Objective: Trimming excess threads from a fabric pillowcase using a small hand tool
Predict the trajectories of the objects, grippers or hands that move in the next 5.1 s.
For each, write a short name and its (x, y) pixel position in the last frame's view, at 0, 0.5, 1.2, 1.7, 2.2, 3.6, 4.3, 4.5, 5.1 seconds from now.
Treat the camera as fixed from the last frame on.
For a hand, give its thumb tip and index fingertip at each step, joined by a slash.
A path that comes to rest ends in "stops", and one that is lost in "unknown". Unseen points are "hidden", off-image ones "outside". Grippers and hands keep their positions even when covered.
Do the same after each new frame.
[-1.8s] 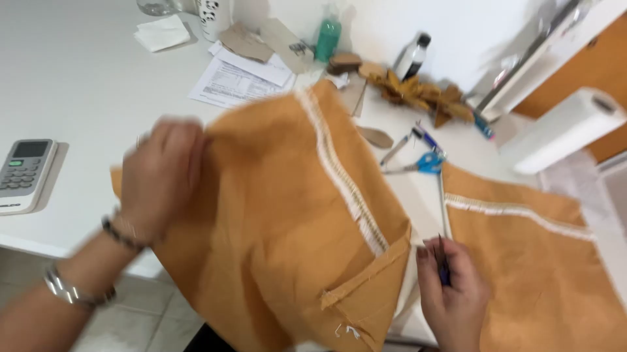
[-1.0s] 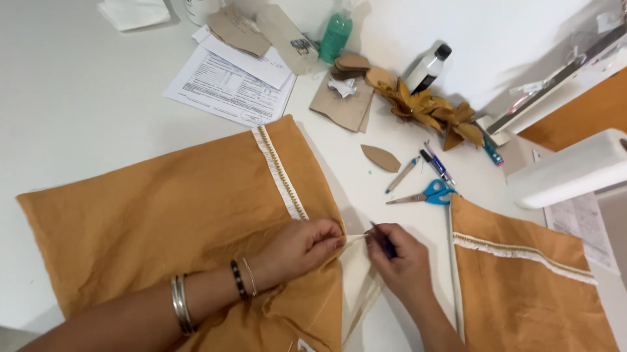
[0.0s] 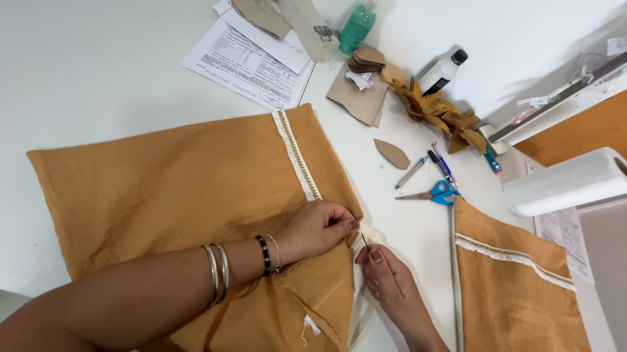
mustard and cream pillowcase with fringe trim: (206, 220) (202, 220) (202, 221) (202, 222) (202, 221) (236, 216) (243, 215) (243, 217) (240, 230)
small dark blue thread snips: (367, 247) (365, 245) (366, 246) (366, 245) (365, 245) (367, 242) (368, 242) (370, 245) (402, 239)
left hand: (355, 223)/(345, 236) (355, 223)/(343, 237) (355, 223)/(345, 237) (355, 222)/(342, 237) (355, 223)/(344, 237) (360, 229)/(359, 235) (368, 235)/(370, 237) (369, 241)/(371, 243) (363, 235)/(364, 236)
right hand: (374, 252)/(359, 266) (372, 247)/(358, 266) (371, 245)/(359, 266) (371, 244)/(358, 264) (370, 243)/(359, 265) (373, 245)/(363, 269) (372, 244)/(368, 270) (374, 245)/(370, 273) (381, 235)/(384, 238)

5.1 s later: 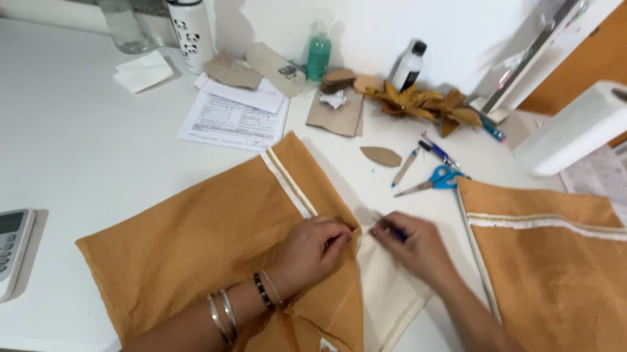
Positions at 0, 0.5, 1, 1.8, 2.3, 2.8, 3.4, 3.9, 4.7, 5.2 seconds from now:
mustard and cream pillowcase with fringe trim: (240, 259) (244, 251) (232, 251) (216, 262) stops
small dark blue thread snips: (394, 231) (383, 245) (380, 235) (364, 248) (362, 244) (364, 242) (371, 246) (361, 242) (360, 241) (481, 204)
left hand: (347, 236)/(352, 237) (364, 236)/(355, 238) (353, 232)/(345, 247) (347, 226)/(334, 242) (345, 227)/(339, 242) (345, 230)/(348, 239) (344, 233)/(350, 236) (342, 232)/(348, 236) (346, 239)/(339, 251) (342, 231)/(344, 237)
right hand: (373, 233)/(377, 234) (369, 250)/(370, 236) (374, 243)/(376, 226) (369, 245)/(364, 269) (365, 241)/(366, 267) (367, 243)/(372, 264) (376, 235)/(370, 261) (365, 242)/(366, 268) (365, 242)/(366, 267) (462, 199)/(460, 219)

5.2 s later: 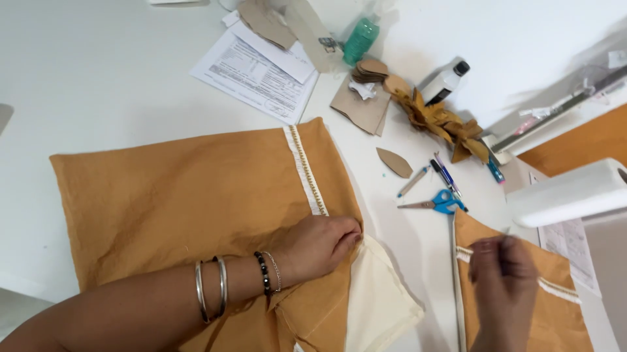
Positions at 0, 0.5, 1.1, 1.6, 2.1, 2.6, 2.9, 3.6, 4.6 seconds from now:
mustard and cream pillowcase with fringe trim: (214, 235) (227, 225) (234, 222) (219, 219) (210, 223) stops
small dark blue thread snips: (504, 249) (394, 245) (399, 259) (414, 240) (367, 259) stops
left hand: (356, 235)/(354, 241) (355, 234)/(352, 237) (371, 245)/(352, 245) (354, 227)/(349, 238) (356, 225)/(339, 237) (354, 225)/(337, 237) (354, 224)/(339, 236) (358, 229)/(348, 239) (357, 235)/(354, 241)
right hand: (485, 239)/(477, 257) (369, 244)/(374, 245) (374, 252)/(369, 242) (418, 246)/(388, 251) (374, 246)/(355, 271) (369, 246)/(361, 273) (369, 245)/(361, 273) stops

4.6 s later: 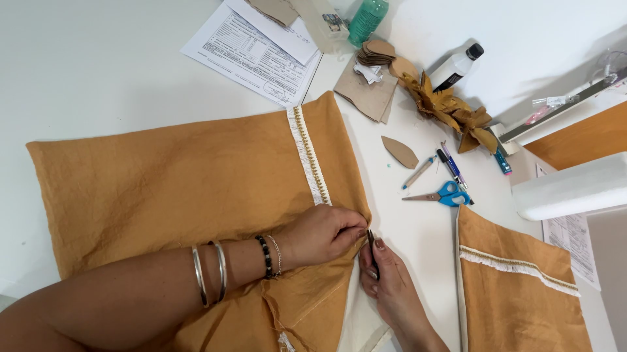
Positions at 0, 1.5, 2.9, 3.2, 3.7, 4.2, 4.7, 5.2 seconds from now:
mustard and cream pillowcase with fringe trim: (204, 217) (205, 218) (243, 228) (270, 279) (300, 285) (296, 278) stops
small dark blue thread snips: (372, 252) (372, 249) (400, 269) (478, 252) (427, 195) (392, 256) (384, 250) (382, 246)
left hand: (362, 230)/(359, 237) (363, 226)/(349, 240) (366, 254)/(351, 254) (364, 298)/(351, 299) (370, 232)/(368, 232) (369, 231)/(367, 241) stops
right hand: (378, 239)/(369, 267) (378, 240)/(371, 269) (359, 282)/(375, 251) (451, 243)/(450, 232) (418, 213)/(420, 185) (400, 238)/(382, 262) (392, 241)/(380, 267) (389, 239)/(380, 266)

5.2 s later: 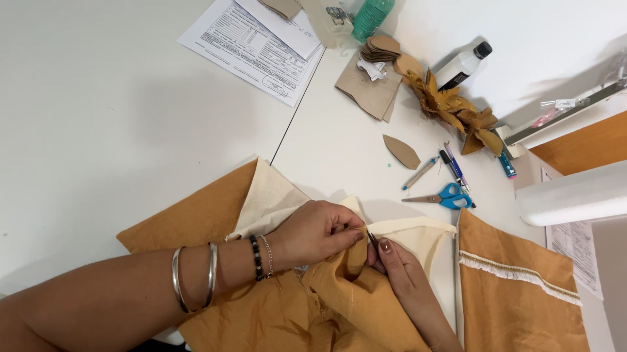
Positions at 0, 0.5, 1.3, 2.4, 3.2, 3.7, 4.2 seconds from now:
mustard and cream pillowcase with fringe trim: (284, 279) (286, 279) (285, 278) (285, 291) (322, 302) (326, 302) (303, 281)
small dark blue thread snips: (375, 246) (371, 241) (372, 243) (375, 240) (447, 246) (452, 271) (432, 239)
left hand: (361, 232)/(364, 240) (360, 232)/(361, 246) (359, 234)/(363, 238) (357, 247)/(358, 253) (392, 260)/(385, 261) (410, 250)/(395, 249) (378, 247)/(355, 254)
right hand: (383, 240)/(373, 267) (379, 239)/(377, 267) (381, 237)/(374, 266) (385, 238)/(379, 268) (427, 240)/(430, 246) (426, 257)/(436, 255) (417, 235)/(427, 219)

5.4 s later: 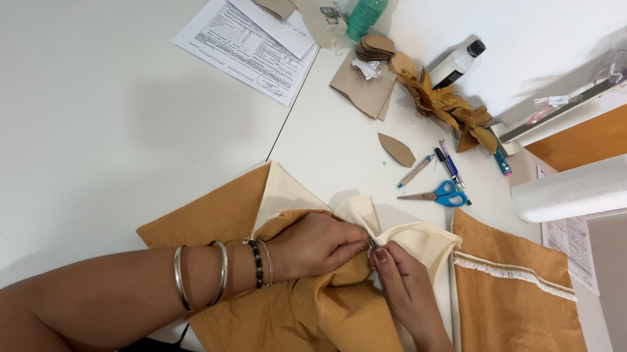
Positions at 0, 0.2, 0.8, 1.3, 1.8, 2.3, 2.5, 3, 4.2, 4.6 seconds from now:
mustard and cream pillowcase with fringe trim: (292, 286) (292, 291) (294, 299) (312, 296) (303, 288) (300, 282) (299, 283) (298, 284) (300, 292) (301, 292)
small dark blue thread snips: (374, 249) (369, 247) (418, 263) (417, 261) (404, 236) (376, 249) stops
left hand: (363, 247)/(353, 253) (349, 252)/(344, 254) (366, 254)/(348, 257) (375, 253)/(354, 252) (376, 246)/(353, 258) (369, 242)/(356, 255) (368, 242)/(355, 257) (366, 242)/(345, 256) stops
right hand: (381, 252)/(373, 270) (375, 248)/(378, 275) (390, 256)/(408, 212) (395, 254)/(402, 249) (386, 231)/(392, 222) (385, 258)/(371, 271) (383, 258)/(372, 273) (382, 257)/(374, 276) (387, 253)/(379, 277) (382, 254)/(379, 278)

